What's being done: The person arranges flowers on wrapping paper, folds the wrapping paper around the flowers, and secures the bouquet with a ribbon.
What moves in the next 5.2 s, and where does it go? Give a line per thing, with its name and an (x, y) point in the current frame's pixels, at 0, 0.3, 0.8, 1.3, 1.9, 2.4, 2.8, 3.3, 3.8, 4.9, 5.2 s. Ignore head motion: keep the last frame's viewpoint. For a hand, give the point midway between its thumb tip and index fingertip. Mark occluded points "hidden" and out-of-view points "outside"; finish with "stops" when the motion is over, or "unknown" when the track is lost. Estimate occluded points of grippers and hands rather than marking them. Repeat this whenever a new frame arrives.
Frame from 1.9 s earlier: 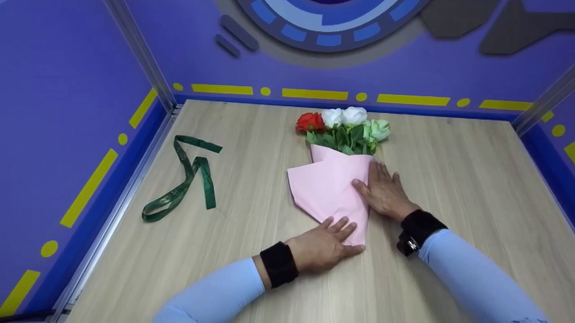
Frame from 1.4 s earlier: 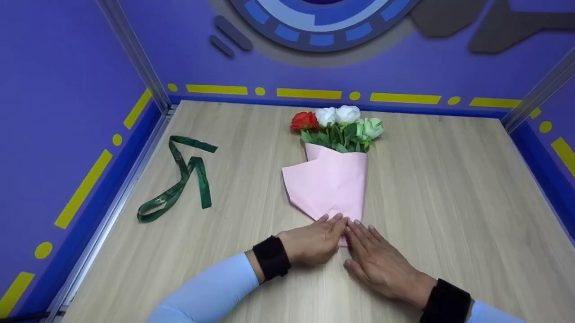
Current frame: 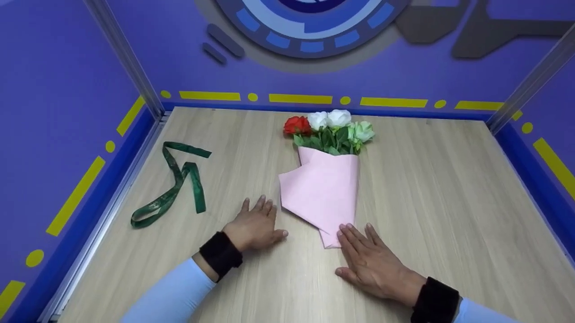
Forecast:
rose bouquet in pink wrapping paper: (327, 176) (327, 176) (328, 175) (328, 175) (334, 173) (366, 169) (396, 166) (412, 164) stops
left hand: (281, 223) (274, 221) (302, 208) (296, 211) (295, 213) (294, 214) (294, 213) (294, 213) (295, 212) (270, 204) (228, 187)
right hand: (341, 252) (338, 240) (332, 222) (319, 207) (327, 206) (356, 199) (385, 196) (401, 193) (400, 187) (379, 183) (363, 190)

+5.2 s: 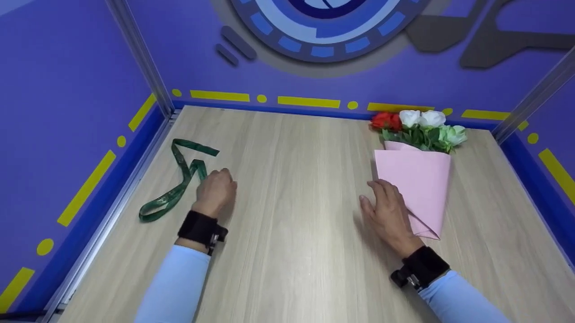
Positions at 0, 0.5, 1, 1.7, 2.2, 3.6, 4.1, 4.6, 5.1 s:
dark green ribbon: (177, 188) (178, 188) (179, 190) (179, 192) (208, 216) (274, 200) (312, 219) (336, 212) (338, 219)
left hand: (236, 185) (210, 183) (210, 175) (218, 180) (273, 190) (284, 210) (259, 214) (219, 194) unknown
right hand: (369, 193) (361, 203) (357, 207) (355, 208) (340, 205) (387, 218) (450, 240) (487, 239) (486, 228)

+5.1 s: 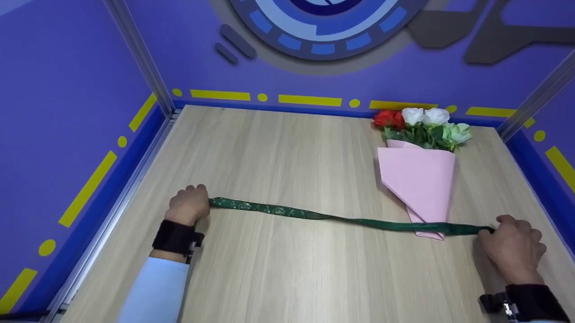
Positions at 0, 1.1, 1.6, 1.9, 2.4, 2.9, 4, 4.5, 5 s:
dark green ribbon: (340, 219) (332, 227) (329, 226) (329, 230) (331, 230) (331, 230) stops
right hand: (491, 228) (399, 239) (403, 238) (409, 239) (420, 243) (408, 242) (434, 205) (423, 199) (413, 196)

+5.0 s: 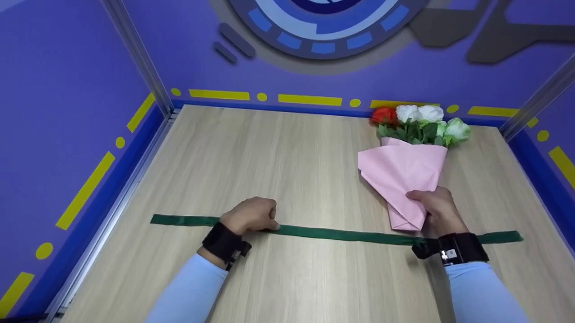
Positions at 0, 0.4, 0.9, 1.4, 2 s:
rose bouquet in pink wrapping paper: (411, 164) (406, 162) (378, 159) (356, 154) (346, 152)
left hand: (278, 228) (291, 212) (325, 183) (321, 169) (315, 172)
right hand: (414, 197) (404, 193) (378, 192) (356, 189) (351, 187)

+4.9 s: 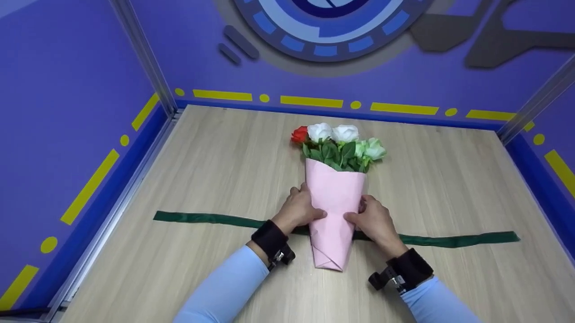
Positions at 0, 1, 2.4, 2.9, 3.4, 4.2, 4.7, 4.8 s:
dark green ribbon: (335, 233) (335, 234) (336, 224) (343, 212) (357, 205) (347, 202) stops
left hand: (317, 200) (247, 226) (309, 168) (343, 176) (368, 198) (348, 190) stops
right hand: (356, 210) (408, 248) (395, 173) (381, 157) (369, 151) (345, 191) (357, 201) (359, 201)

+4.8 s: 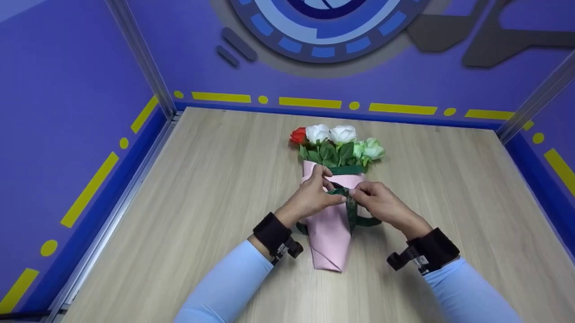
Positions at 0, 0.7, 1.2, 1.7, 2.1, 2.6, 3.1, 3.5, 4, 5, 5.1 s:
dark green ribbon: (347, 200) (342, 205) (336, 205) (335, 201) (335, 197) (330, 201) (328, 210) (329, 217) (329, 219) (330, 231) (330, 231)
left hand: (341, 191) (348, 205) (340, 210) (330, 204) (331, 200) (321, 192) (294, 207) (294, 219) (308, 224) (285, 227) (285, 227)
right hand: (357, 201) (358, 205) (355, 207) (355, 208) (356, 207) (366, 214) (382, 223) (373, 223) (358, 231) (381, 239) (381, 239)

